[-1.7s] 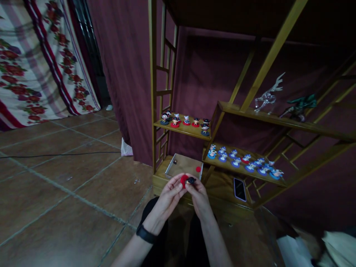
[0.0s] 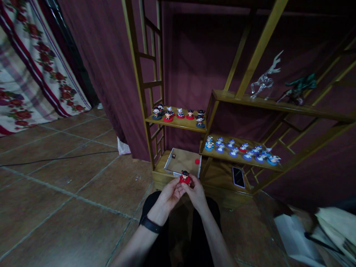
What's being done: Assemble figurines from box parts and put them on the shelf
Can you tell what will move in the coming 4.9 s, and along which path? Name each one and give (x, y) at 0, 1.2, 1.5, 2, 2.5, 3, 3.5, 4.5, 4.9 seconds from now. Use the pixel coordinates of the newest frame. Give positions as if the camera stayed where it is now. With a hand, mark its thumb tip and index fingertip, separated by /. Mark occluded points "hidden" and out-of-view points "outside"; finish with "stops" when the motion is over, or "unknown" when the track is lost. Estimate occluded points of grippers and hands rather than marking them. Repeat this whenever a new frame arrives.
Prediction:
left hand: (181, 179)/(185, 178) (182, 182)/(183, 178) (183, 183)/(182, 178) (185, 187)/(184, 177) (182, 187)/(185, 178) (184, 184)/(183, 176) (185, 186)/(185, 179) (181, 183)/(184, 180) (182, 182)/(186, 181)
right hand: (184, 185)/(187, 174) (183, 187)/(183, 176) (183, 187)/(185, 175) (185, 188)/(187, 175) (187, 189)/(187, 175) (185, 187)/(187, 175) (188, 186)/(187, 178) (190, 183)/(190, 178) (192, 184)/(191, 180)

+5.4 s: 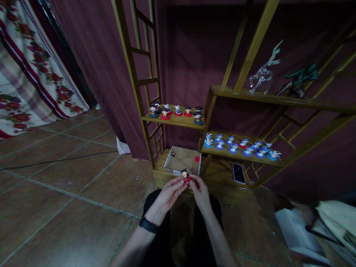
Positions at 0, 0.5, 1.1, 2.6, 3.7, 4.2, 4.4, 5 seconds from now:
black-haired figurine in red on a red base: (186, 176) (186, 179) (187, 181) (181, 182) (187, 181) stops
left hand: (184, 182)/(186, 177) (186, 186)/(183, 175) (186, 186)/(184, 175) (183, 186)/(182, 178) (188, 187)/(187, 178) (187, 187)/(187, 182) (188, 186)/(188, 181) (188, 186)/(188, 185)
right hand: (192, 182)/(190, 176) (187, 187)/(189, 175) (186, 189)/(186, 178) (186, 188)/(185, 177) (190, 187)/(190, 177) stops

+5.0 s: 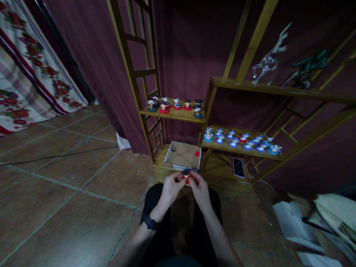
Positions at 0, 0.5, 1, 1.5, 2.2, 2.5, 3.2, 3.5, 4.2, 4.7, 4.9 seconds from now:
black-haired figurine in red on a red base: (186, 176) (186, 173) (187, 172) (189, 175) (190, 176) (189, 176) (190, 176) (189, 178) (189, 183) (189, 192) (189, 193)
left hand: (187, 180)/(188, 179) (186, 179)/(186, 174) (188, 178)/(189, 173) (187, 176)/(189, 171) (188, 176)/(189, 172) (187, 176)/(188, 172) (188, 175)/(188, 172) (189, 177)/(188, 173) (185, 185)/(184, 170) (184, 191)/(185, 177) (185, 189)/(185, 177)
right hand: (190, 179)/(189, 172) (189, 179)/(188, 172) (190, 178)/(189, 172) (193, 177)/(191, 173) (193, 177)/(190, 174) (193, 178)/(190, 175) (193, 178)/(190, 175) (191, 179)/(187, 176) (192, 186)/(193, 183) (196, 192)/(197, 186) (195, 191)/(197, 185)

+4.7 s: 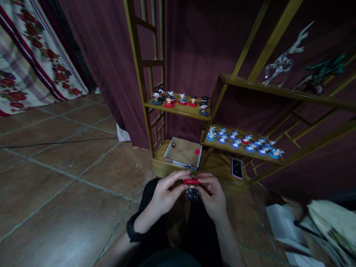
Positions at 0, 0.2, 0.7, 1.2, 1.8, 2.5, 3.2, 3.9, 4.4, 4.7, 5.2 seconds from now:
black-haired figurine in red on a red base: (192, 189) (192, 190) (186, 174) (188, 173) (189, 168) (188, 166) (187, 165) (187, 168) (188, 169) (187, 171) (192, 172)
left hand: (186, 188)/(188, 174) (187, 186)/(188, 173) (185, 177)/(185, 171) (187, 174)/(187, 171) (188, 174)/(187, 166) (187, 173)/(189, 164) (184, 169)/(186, 164) (186, 174)/(185, 166) (188, 175)/(187, 169) (187, 174)/(188, 169) (189, 178)/(194, 167)
right hand: (199, 189)/(200, 183) (198, 188)/(200, 183) (194, 177)/(192, 172) (191, 175)/(191, 173) (191, 175)/(190, 167) (189, 175)/(191, 166) (193, 172)/(189, 169) (192, 173)/(190, 165) (191, 173)/(190, 167) (190, 175)/(191, 167) (194, 175)/(195, 168)

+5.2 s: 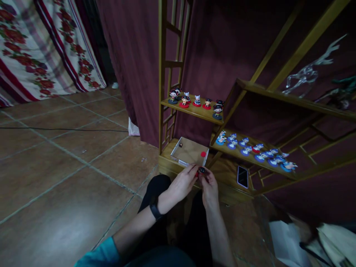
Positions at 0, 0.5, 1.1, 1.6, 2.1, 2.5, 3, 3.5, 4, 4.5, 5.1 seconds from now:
black-haired figurine in red on a red base: (201, 172) (203, 180) (204, 197) (192, 185) (194, 178) (193, 181) (191, 186) (193, 177) (191, 173) stops
left hand: (197, 178)/(203, 168) (194, 184)/(202, 174) (195, 202)/(205, 193) (195, 194)/(195, 186) (193, 187)/(194, 178) (194, 188)/(194, 179) (193, 194)/(190, 179) (193, 181)/(193, 175) (192, 175)/(191, 173) stops
right hand: (201, 176)/(203, 168) (200, 181)/(202, 172) (199, 198)/(202, 186) (199, 194)/(197, 184) (196, 186)/(196, 179) (197, 188)/(196, 180) (197, 194)/(197, 185) (195, 182)/(196, 176) (194, 176)/(194, 172) stops

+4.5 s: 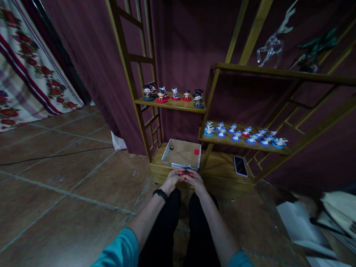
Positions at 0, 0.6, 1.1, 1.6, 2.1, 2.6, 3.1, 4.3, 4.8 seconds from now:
black-haired figurine in red on a red base: (185, 173) (186, 174) (186, 174) (186, 172) (185, 171) (183, 171) (178, 163) hidden hidden
left hand: (187, 177)/(186, 172) (185, 175)/(185, 172) (186, 175)/(186, 171) (187, 175)/(188, 170) (188, 177)/(187, 170) (187, 177)/(186, 171) (183, 169)/(182, 163) unknown
right hand: (187, 176)/(187, 171) (187, 177)/(188, 171) (188, 175)/(189, 170) (190, 173)/(189, 171) (191, 175)/(189, 170) (192, 175)/(188, 170) (194, 175)/(190, 171) (198, 175)/(194, 171) (199, 174)/(195, 171)

